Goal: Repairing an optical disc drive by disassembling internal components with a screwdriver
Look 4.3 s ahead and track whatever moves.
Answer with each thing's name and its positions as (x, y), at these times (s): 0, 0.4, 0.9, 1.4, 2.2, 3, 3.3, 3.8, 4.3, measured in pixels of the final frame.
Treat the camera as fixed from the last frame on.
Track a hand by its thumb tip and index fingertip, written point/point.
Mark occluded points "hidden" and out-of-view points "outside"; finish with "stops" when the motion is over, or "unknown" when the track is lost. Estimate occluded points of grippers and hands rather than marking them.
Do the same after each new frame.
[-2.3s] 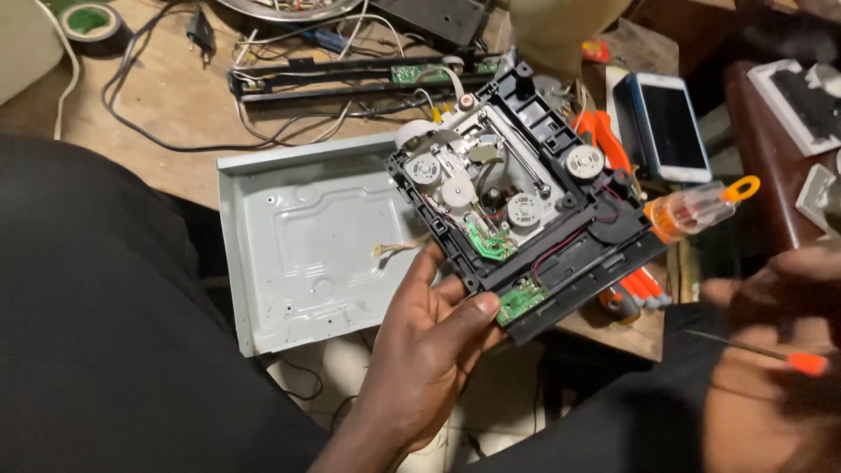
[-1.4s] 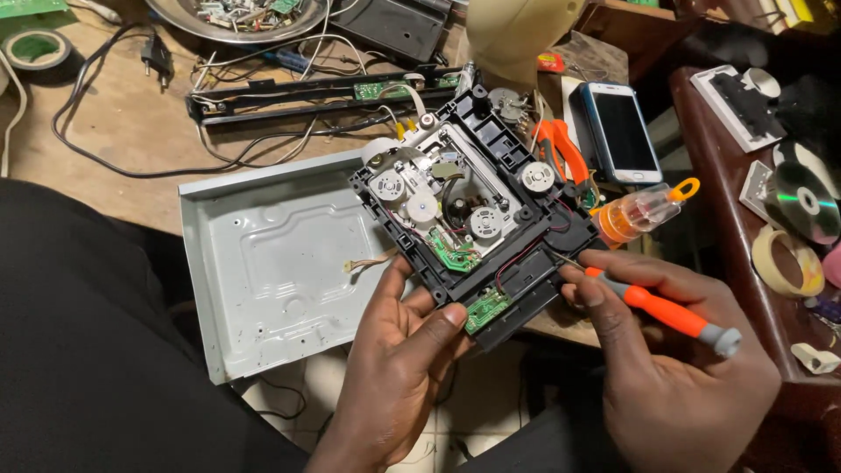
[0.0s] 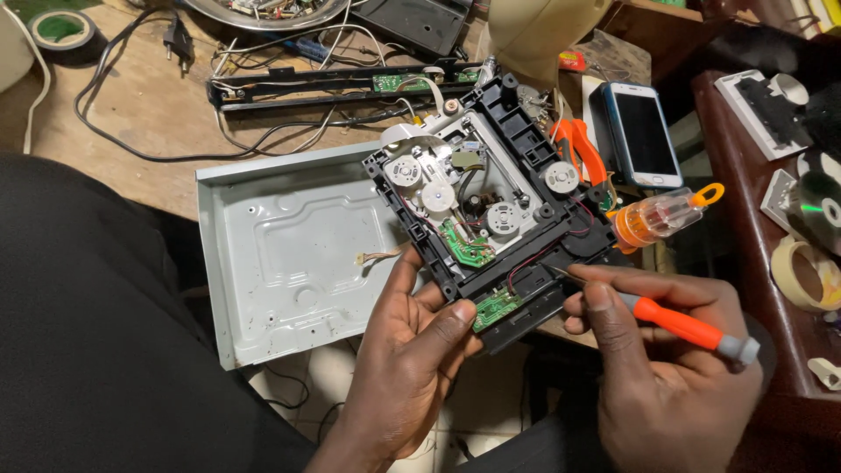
orange and grey precision screwdriver: (668, 321) (662, 321) (672, 313) (713, 292) (648, 311) (650, 311) (650, 309) (648, 311) (645, 322)
left hand: (470, 302)/(446, 245) (464, 301)/(426, 236) (463, 295)/(410, 250) (459, 297)/(412, 240) (462, 294)/(438, 235) (460, 299)/(425, 233) (462, 297)/(423, 235) (458, 293)/(446, 235) (455, 295)/(419, 232)
right hand: (597, 278)/(614, 277) (594, 277)/(607, 271) (610, 274)/(618, 278) (682, 246)/(648, 265) (583, 269)/(597, 264) (585, 265)/(602, 290) (587, 266)/(606, 287) (585, 263)/(596, 293) (581, 288)/(579, 280)

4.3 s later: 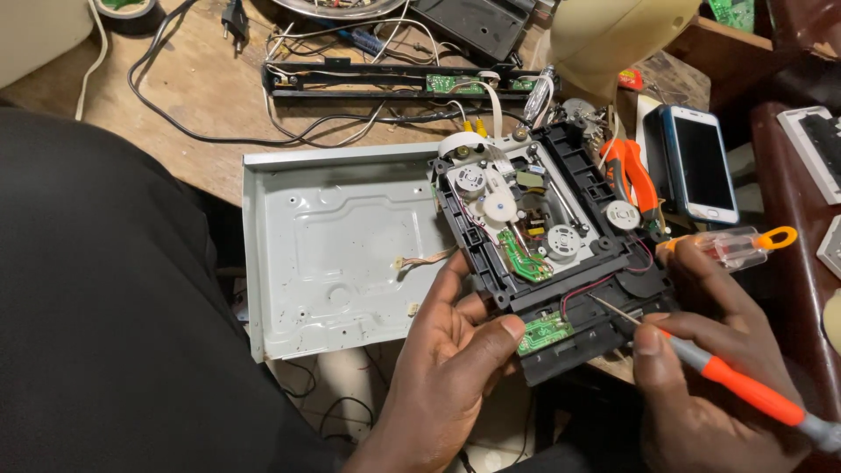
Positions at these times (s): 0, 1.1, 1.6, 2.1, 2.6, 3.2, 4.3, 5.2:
black optical disc drive mechanism: (552, 244) (549, 241) (546, 238) (543, 231) (567, 241) (518, 201) (524, 208) (525, 218)
orange and grey precision screwdriver: (723, 374) (710, 376) (795, 400) (738, 363) (742, 354) (792, 394) hidden (706, 348)
left hand: (510, 318)/(468, 243) (503, 316)/(464, 246) (497, 315)/(451, 256) (495, 313)/(450, 253) (518, 327)/(500, 256) (476, 290)/(461, 229) (482, 296)/(459, 229) (491, 289)/(449, 228)
right hand: (649, 327)/(645, 316) (629, 317)/(651, 320) (698, 334)/(712, 335) (660, 334)/(668, 368) (618, 334)/(689, 356) (648, 367)/(726, 394) outside/(811, 409) (654, 302)/(635, 311)

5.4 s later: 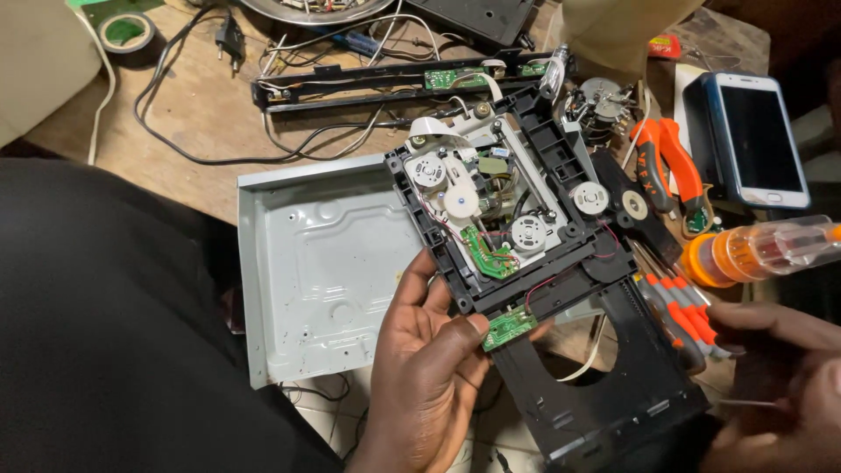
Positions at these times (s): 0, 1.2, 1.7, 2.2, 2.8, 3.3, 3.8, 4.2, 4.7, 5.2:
black optical disc drive mechanism: (520, 226) (511, 223) (516, 242) (502, 229) (504, 233) (503, 233) (500, 234) (502, 233) (498, 235) (472, 260)
orange and grey precision screwdriver: (812, 409) outside (770, 351) outside (667, 369) (648, 388) (629, 394) (677, 446) outside (787, 92)
left hand: (479, 312)/(446, 239) (462, 318)/(434, 250) (463, 338)/(433, 259) (456, 325)/(426, 251) (458, 323)/(420, 251) (465, 327)/(436, 249) (465, 332)/(447, 253) (471, 329)/(443, 251) (454, 322)/(429, 250) (415, 336)/(400, 261)
right hand: (807, 354)/(732, 319) (737, 411)/outside (652, 328)/(730, 372) (752, 388)/outside (609, 325)/(614, 318) (590, 344)/(615, 341) (580, 349)/(599, 355) (643, 404)/(655, 394) (789, 416)/(729, 427) (822, 88)/(795, 61)

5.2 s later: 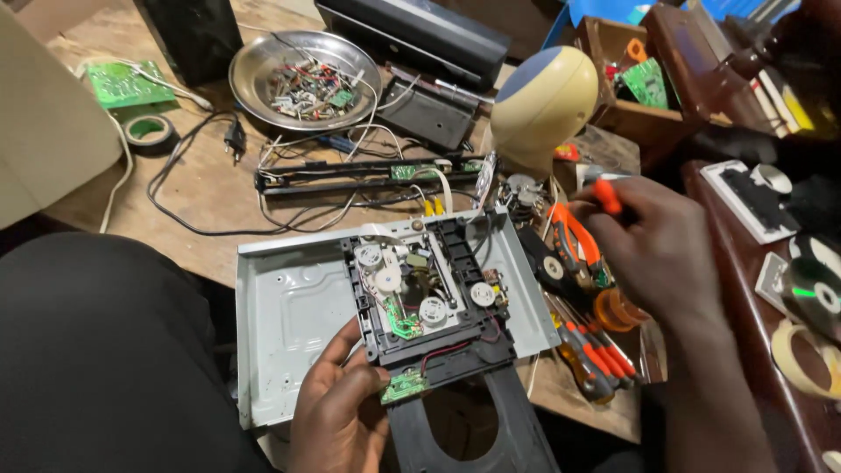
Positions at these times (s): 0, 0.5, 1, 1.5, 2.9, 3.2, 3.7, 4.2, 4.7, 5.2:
black optical disc drive mechanism: (428, 307) (437, 304) (440, 306) (443, 308) (438, 305) (437, 305) (436, 307) (438, 311) (439, 307) (446, 304)
orange and grey precision screwdriver: (608, 198) (542, 184) (536, 185) (536, 184) (571, 184) (574, 182) (556, 190) (540, 182) (562, 163) (485, 375)
left hand: (386, 365)/(372, 311) (394, 366)/(379, 316) (395, 358)/(379, 313) (398, 365)/(372, 318) (400, 371)/(384, 314) (398, 370)/(382, 318) (396, 370)/(383, 317) (398, 371)/(376, 323) (398, 366)/(374, 324) (415, 368)/(397, 313)
right hand: (623, 197)/(610, 181) (545, 205)/(544, 203) (533, 199)/(545, 206) (531, 196)/(533, 201) (558, 193)/(561, 199) (556, 187)/(560, 199) (541, 199)/(536, 201) (532, 182)/(533, 191) (553, 171)/(550, 172) (465, 384)/(462, 363)

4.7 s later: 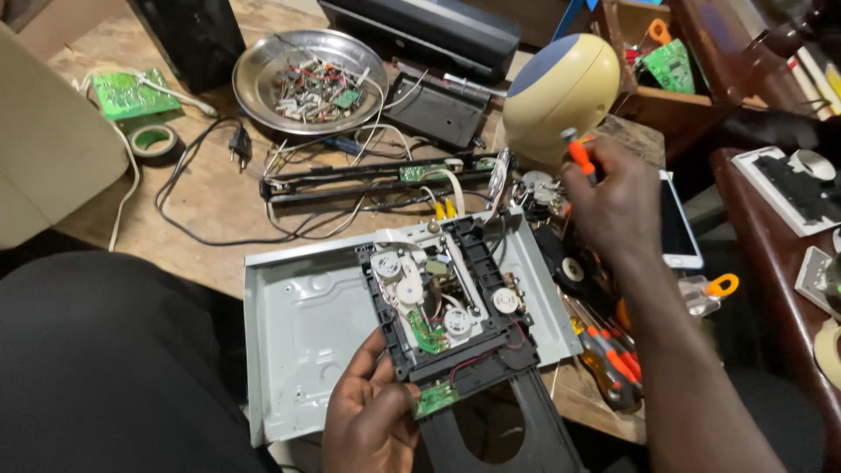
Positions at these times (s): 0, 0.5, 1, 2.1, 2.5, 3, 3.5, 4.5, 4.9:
black optical disc drive mechanism: (452, 315) (459, 314) (447, 323) (448, 325) (448, 326) (447, 328) stops
orange and grey precision screwdriver: (582, 159) (501, 396) (453, 418) (543, 429) (519, 413) (523, 417) (524, 422) (493, 422) (492, 419)
left hand: (411, 379)/(386, 332) (428, 384)/(408, 322) (426, 389)/(411, 329) (416, 392)/(400, 328) (420, 391)/(401, 326) (424, 396)/(411, 326) (421, 395)/(410, 327) (412, 394)/(400, 329) (416, 404)/(408, 331)
right hand: (572, 168)/(569, 169) (480, 406)/(477, 382) (444, 419)/(438, 406) (530, 409)/(507, 400) (498, 394)/(516, 384) (506, 397)/(521, 387) (470, 406)/(534, 382) (448, 433)/(462, 390) (457, 428)/(466, 395)

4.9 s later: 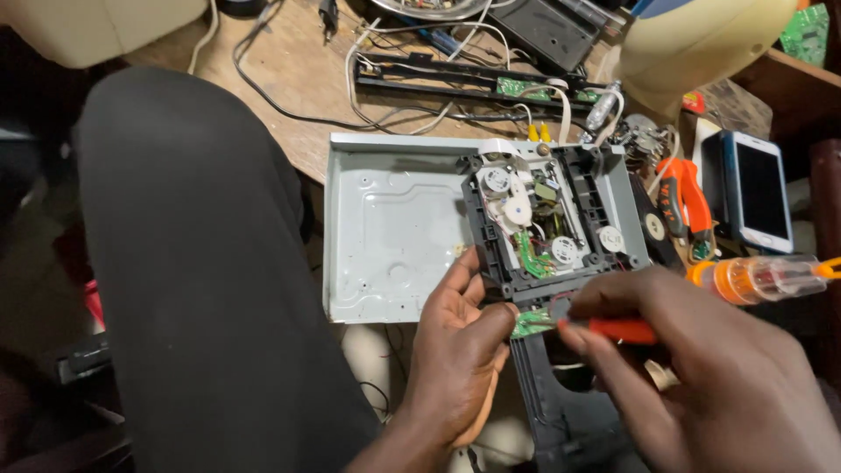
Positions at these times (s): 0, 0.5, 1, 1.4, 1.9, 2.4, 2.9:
orange and grey precision screwdriver: (620, 330) (618, 326) (611, 328) (616, 330) (664, 371) (701, 403) (731, 428)
left hand: (511, 308)/(501, 240) (509, 306)/(487, 243) (511, 309)/(500, 235) (510, 312)/(511, 241) (501, 298)/(472, 243) (496, 300)/(476, 243) (495, 303)/(476, 246)
right hand: (575, 333)/(588, 304) (556, 316)/(606, 303) (566, 341)/(584, 325) (566, 329)/(611, 320) (738, 458)/(755, 457) unknown

